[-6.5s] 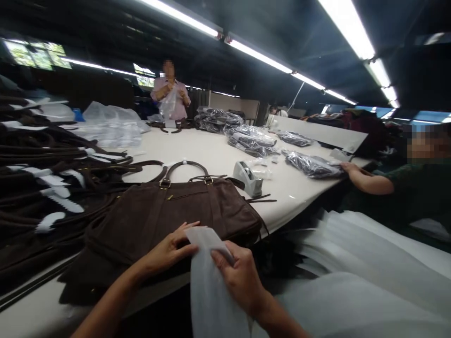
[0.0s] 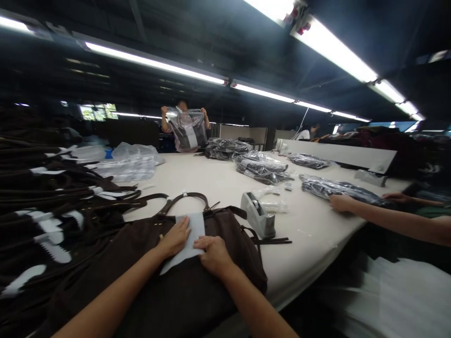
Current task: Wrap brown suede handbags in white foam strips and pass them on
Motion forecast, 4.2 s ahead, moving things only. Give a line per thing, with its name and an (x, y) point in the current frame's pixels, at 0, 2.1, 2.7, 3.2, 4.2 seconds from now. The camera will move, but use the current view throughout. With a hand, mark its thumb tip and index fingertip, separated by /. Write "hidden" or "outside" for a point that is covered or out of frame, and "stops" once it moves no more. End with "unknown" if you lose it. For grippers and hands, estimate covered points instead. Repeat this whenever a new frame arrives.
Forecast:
white foam strip: (187, 239) (182, 281) (184, 280) stops
left hand: (189, 227)/(190, 218) (169, 234)/(176, 239) (177, 233)/(178, 231) (187, 233)/(182, 235) (184, 231)/(182, 224)
right hand: (198, 256)/(189, 247) (193, 253)/(198, 261) (200, 235)/(200, 235) (202, 250)/(204, 247) (189, 250)/(192, 242)

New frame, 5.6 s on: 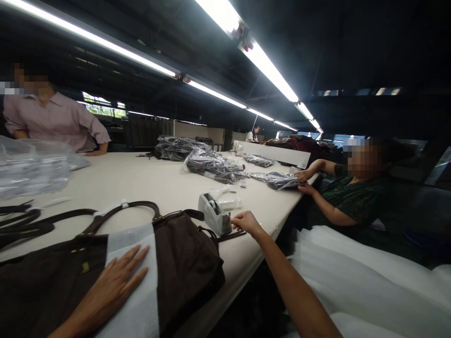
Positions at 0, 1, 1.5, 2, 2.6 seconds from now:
white foam strip: (132, 282) (130, 309) (131, 311) (130, 305) (131, 289)
piece of clear tape: (228, 219) (142, 243) (141, 247) hidden hidden
piece of clear tape: hidden hidden hidden (211, 197) (217, 205)
right hand: (230, 219)/(230, 224) (140, 239)/(140, 239) (139, 247)/(147, 245) (211, 200)/(211, 204) (220, 206)/(223, 209)

